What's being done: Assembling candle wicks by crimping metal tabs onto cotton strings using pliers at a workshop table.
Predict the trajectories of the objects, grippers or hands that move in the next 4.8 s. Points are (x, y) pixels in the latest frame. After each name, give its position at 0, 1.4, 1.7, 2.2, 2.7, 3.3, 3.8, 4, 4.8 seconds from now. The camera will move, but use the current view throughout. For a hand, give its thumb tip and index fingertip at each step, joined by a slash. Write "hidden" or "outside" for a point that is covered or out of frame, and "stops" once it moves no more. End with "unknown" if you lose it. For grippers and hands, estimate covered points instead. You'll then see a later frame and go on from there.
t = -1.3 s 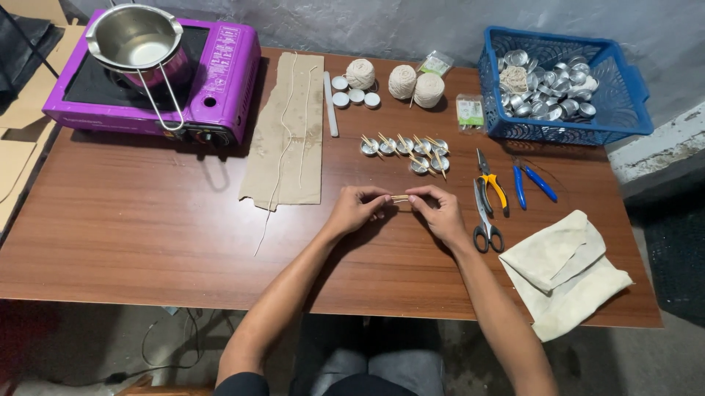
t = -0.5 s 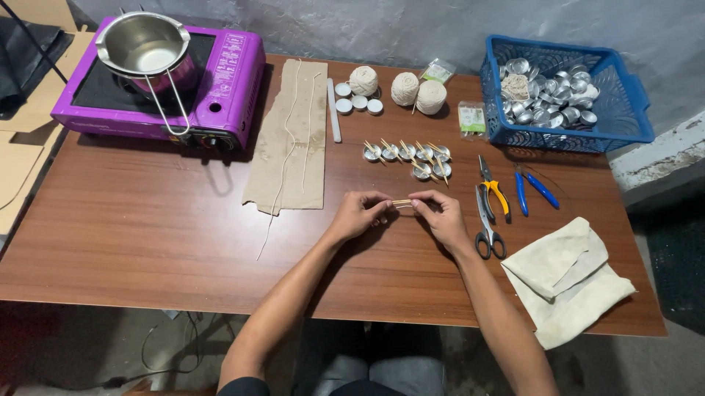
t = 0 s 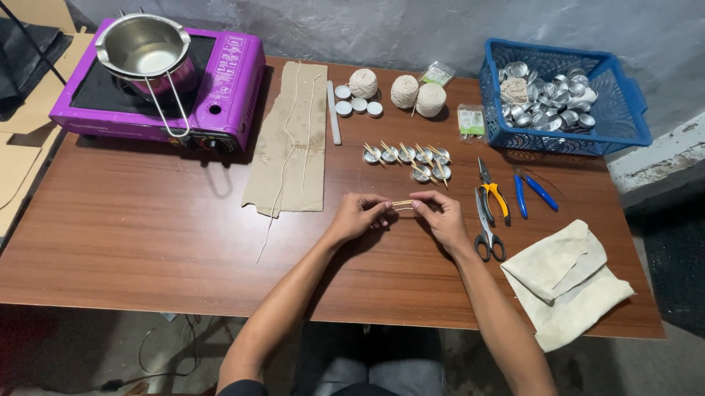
right hand: (412, 203)/(411, 195) (426, 205)/(428, 203) (431, 201)/(432, 201) (426, 201)/(427, 201) (418, 205)/(420, 204) (413, 205)/(416, 205) (414, 204)/(417, 204) (413, 204)/(416, 204) (412, 208)/(410, 207)

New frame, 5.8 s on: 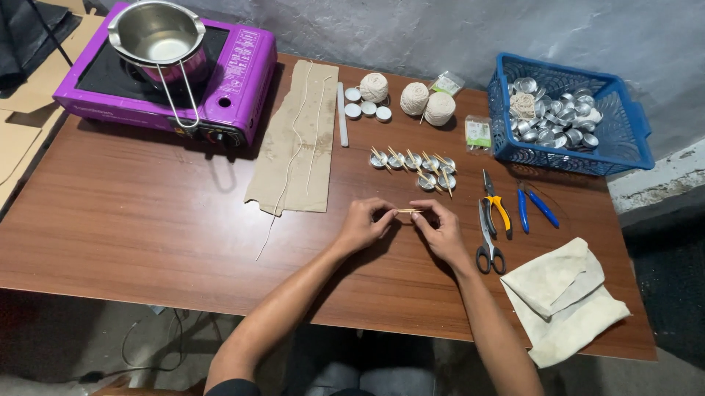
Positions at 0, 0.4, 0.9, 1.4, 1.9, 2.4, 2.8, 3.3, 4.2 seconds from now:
right hand: (413, 217)/(409, 204) (411, 215)/(406, 208) (416, 215)/(412, 208) (414, 212)/(411, 204) (411, 213)/(411, 205) (408, 217)/(407, 209) (407, 218)/(406, 210) (409, 222)/(407, 213) (408, 225)/(404, 219)

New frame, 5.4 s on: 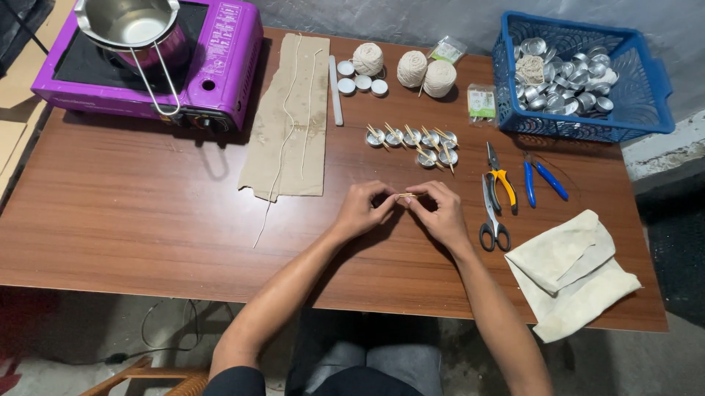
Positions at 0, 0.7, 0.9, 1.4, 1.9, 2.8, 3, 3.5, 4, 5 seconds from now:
left hand: (398, 197)/(398, 196) (398, 200)/(399, 200) (399, 199)/(399, 199) (398, 203)/(391, 210) (397, 198)/(400, 205) (397, 203)/(399, 199) (392, 206)/(393, 206) stops
right hand: (408, 200)/(407, 193) (404, 206)/(405, 199) (406, 207)/(406, 202) (403, 207)/(403, 202) (410, 203)/(406, 197) (408, 202)/(406, 198) (406, 203)/(404, 200) (407, 202)/(404, 200) (408, 204)/(405, 200) (521, 150)/(522, 147)

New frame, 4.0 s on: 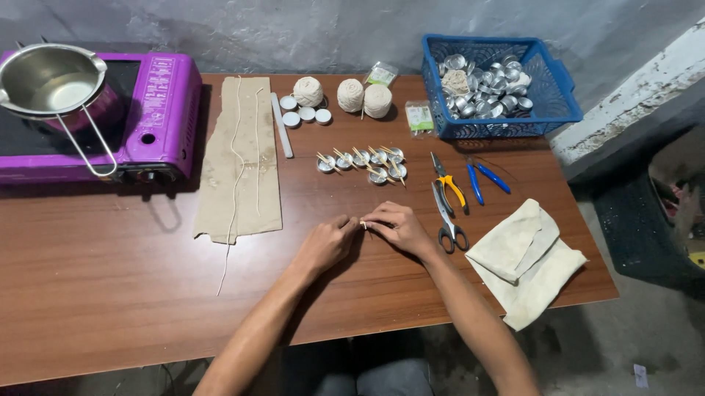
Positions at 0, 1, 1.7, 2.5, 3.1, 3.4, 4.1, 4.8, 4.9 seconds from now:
pair of wooden toothpicks: (362, 223) (367, 216) (366, 211) (363, 209) (363, 214) (362, 217) (358, 218) stops
left hand: (354, 232)/(356, 229) (354, 226)/(355, 228) (352, 219)/(358, 216) (350, 223)/(355, 215) (354, 229)/(361, 217) stops
right hand: (365, 224)/(362, 220) (463, 156)/(464, 152) (447, 141)/(445, 135) (366, 212)/(363, 200) (370, 208)/(367, 208) (366, 214)/(365, 209) (359, 223)/(356, 216) stops

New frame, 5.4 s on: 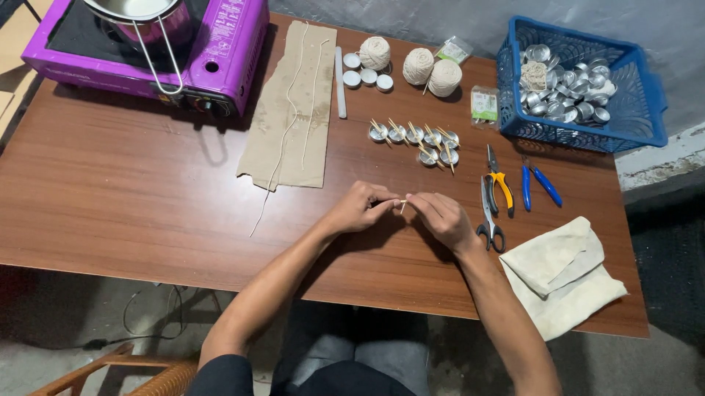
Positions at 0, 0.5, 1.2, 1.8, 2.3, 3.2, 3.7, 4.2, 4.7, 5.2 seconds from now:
pair of wooden toothpicks: (402, 201) (404, 199) (404, 189) (411, 186) (414, 189) (411, 190) (406, 194) (406, 203) (408, 204) (410, 208)
short white wick piece: (403, 206) (404, 202) (405, 192) (410, 192) (412, 195) (408, 195) (404, 200) (405, 208) (408, 211) (409, 213)
left hand: (397, 204)/(408, 202) (398, 203)/(409, 200) (397, 195)/(404, 193) (394, 195)/(400, 190) (403, 198)/(402, 197) (400, 197)/(399, 195) (395, 200)/(397, 197) (395, 207)/(394, 209) stops

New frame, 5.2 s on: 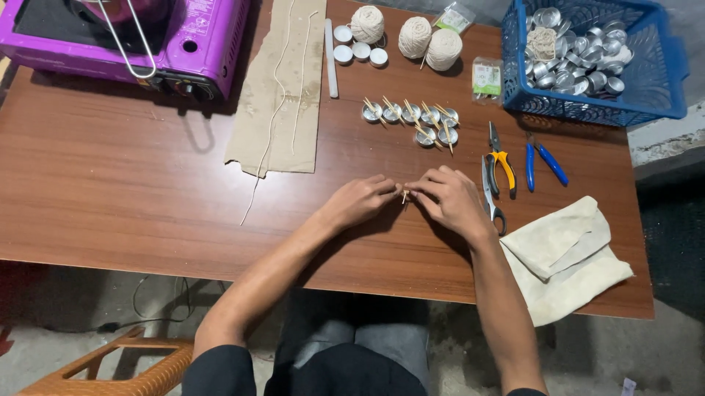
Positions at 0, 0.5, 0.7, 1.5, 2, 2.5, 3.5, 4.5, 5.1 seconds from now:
pair of wooden toothpicks: (405, 191) (405, 194) (411, 196) (414, 192) (412, 187) (413, 188) (410, 193) (398, 164) (386, 150)
short white wick piece: (404, 197) (401, 198) (407, 200) (410, 197) (408, 192) (409, 192) (408, 196) (396, 169) (384, 156)
thin dark wire: hidden (432, 180) (440, 180) (419, 184) (425, 169) (427, 170) (417, 177) hidden hidden
blue-handled wire cutters: (540, 163) (540, 163) (540, 163) (543, 161) (448, 201) (446, 201) (440, 205) (440, 194) (443, 196)
left hand: (391, 193)/(392, 197) (390, 196)/(394, 196) (392, 197)/(397, 197) (399, 197)/(404, 197) (397, 192)/(399, 191) (398, 191)/(403, 190) (397, 194)/(403, 194) (387, 175)/(390, 171) (378, 159)/(380, 156)
right hand: (413, 193)/(412, 190) (545, 170)/(549, 160) (548, 170)/(553, 170) (532, 179)/(541, 175) (438, 206)/(454, 215) (436, 205)/(455, 214) (431, 207)/(448, 219) (438, 208)/(448, 200) (438, 112)/(439, 109)

